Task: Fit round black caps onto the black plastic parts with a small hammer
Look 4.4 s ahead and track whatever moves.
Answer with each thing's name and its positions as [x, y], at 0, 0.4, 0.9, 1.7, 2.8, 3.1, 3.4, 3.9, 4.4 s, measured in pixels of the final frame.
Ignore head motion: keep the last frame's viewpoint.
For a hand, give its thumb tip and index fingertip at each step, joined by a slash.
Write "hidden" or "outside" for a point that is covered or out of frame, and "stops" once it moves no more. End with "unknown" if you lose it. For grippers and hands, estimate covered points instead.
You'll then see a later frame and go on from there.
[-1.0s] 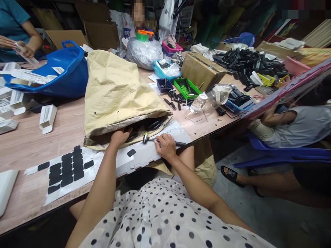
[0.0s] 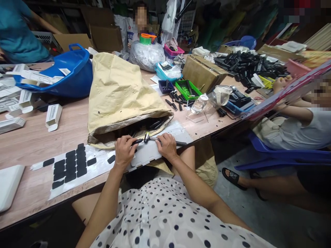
small hammer with black handle: [164, 141] [166, 143] [159, 158] [165, 153] [168, 142] stops
slim black plastic part: [136, 142] [137, 150] [135, 151] [136, 150] hidden hidden hidden hidden hidden
slim black plastic part: hidden hidden hidden hidden hidden hidden hidden [129, 135] [139, 152]
left hand: [136, 143]/[137, 141] [137, 151]/[138, 148] [137, 151]/[138, 150] [137, 151]/[138, 149] [144, 178]/[146, 177] unknown
right hand: [156, 140]/[156, 138] [157, 141]/[156, 141] [150, 155]/[143, 147] [157, 148]/[151, 142] [159, 141]/[157, 139] stops

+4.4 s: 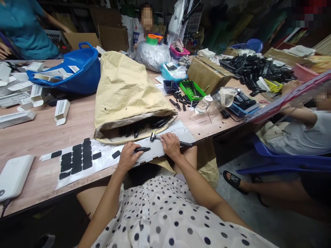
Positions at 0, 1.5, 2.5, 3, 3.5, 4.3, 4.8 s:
slim black plastic part: hidden hidden hidden hidden [135, 136] [141, 148] [141, 148]
left hand: [141, 150]/[141, 147] [141, 151]/[141, 149] [139, 178]/[142, 177] [141, 182]/[143, 183] [139, 136]/[137, 137] [141, 149]/[140, 147] [140, 149]/[140, 147]

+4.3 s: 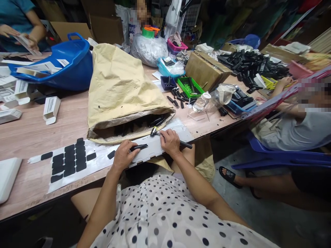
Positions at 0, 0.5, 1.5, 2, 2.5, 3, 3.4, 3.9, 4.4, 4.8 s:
small hammer with black handle: [172, 139] [172, 139] [158, 154] [163, 153] [170, 137] stops
slim black plastic part: [139, 147] [138, 147] [136, 148] [138, 147] [139, 147] [139, 147] [139, 148] [150, 174] hidden hidden
left hand: [138, 148]/[137, 146] [137, 148]/[137, 146] [138, 148]/[137, 148] [138, 148]/[138, 146] [138, 149]/[138, 146] [138, 148]/[138, 146] [138, 148]/[138, 147] [147, 176]/[149, 174] [138, 177]/[140, 172] [144, 157]/[145, 156]
right hand: [161, 136]/[159, 132] [161, 135]/[159, 133] [147, 150]/[140, 145] [152, 147]/[145, 142] [159, 135]/[156, 134] stops

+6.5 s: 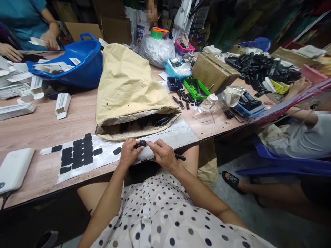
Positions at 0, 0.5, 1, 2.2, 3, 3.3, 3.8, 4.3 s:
small hammer with black handle: [163, 151] [165, 152] [172, 139] [171, 137] [171, 137] [171, 138] [171, 137] [164, 150]
slim black plastic part: hidden hidden hidden hidden hidden [121, 130] [143, 146] [140, 146]
left hand: [141, 146]/[141, 145] [141, 146]/[141, 144] [141, 147]/[141, 143] [145, 172]/[147, 172] [121, 129]/[121, 130] [124, 132]/[123, 131] [143, 147]/[143, 144] [142, 146]/[142, 145]
right hand: [152, 147]/[143, 143] [154, 147]/[146, 142] [161, 136]/[155, 133] [159, 135]/[157, 133] [159, 136]/[157, 133] [159, 136]/[157, 133] [159, 135]/[157, 133] [153, 144]/[145, 139]

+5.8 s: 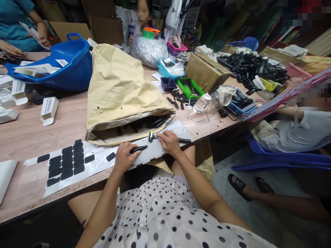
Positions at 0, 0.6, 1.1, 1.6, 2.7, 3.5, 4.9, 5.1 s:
slim black plastic part: [139, 149] [139, 149] [150, 175] hidden hidden hidden hidden hidden
left hand: [138, 150]/[139, 148] [139, 150]/[139, 147] [149, 177]/[151, 177] [140, 176]/[141, 173] [133, 150]/[132, 149] [136, 148]/[136, 147] stops

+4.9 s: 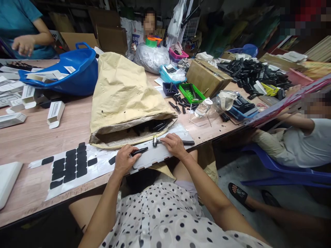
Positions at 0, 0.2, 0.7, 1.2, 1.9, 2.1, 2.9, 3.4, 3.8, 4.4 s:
small hammer with black handle: [174, 143] [174, 142] [174, 143] [174, 142] [173, 142] [173, 142] [173, 142] [174, 142] [164, 152] [165, 154]
slim black plastic part: [140, 151] [139, 151] [154, 179] hidden hidden hidden hidden hidden hidden hidden
slim black plastic part: hidden hidden hidden hidden [160, 125] [159, 126] [138, 151] stops
left hand: [139, 153]/[139, 151] [139, 153]/[138, 151] [151, 181]/[153, 181] [140, 181]/[141, 176] [158, 128]/[157, 123] [158, 128]/[158, 125] [138, 151]/[139, 151] [140, 152]/[140, 149] stops
right hand: [162, 141]/[159, 140] [162, 141]/[159, 139] [162, 141]/[159, 140] [162, 141]/[159, 139] [161, 142]/[158, 140] [161, 142]/[158, 140] [162, 141]/[159, 140] [161, 141]/[159, 140] [152, 149]/[144, 146] [154, 151]/[145, 148]

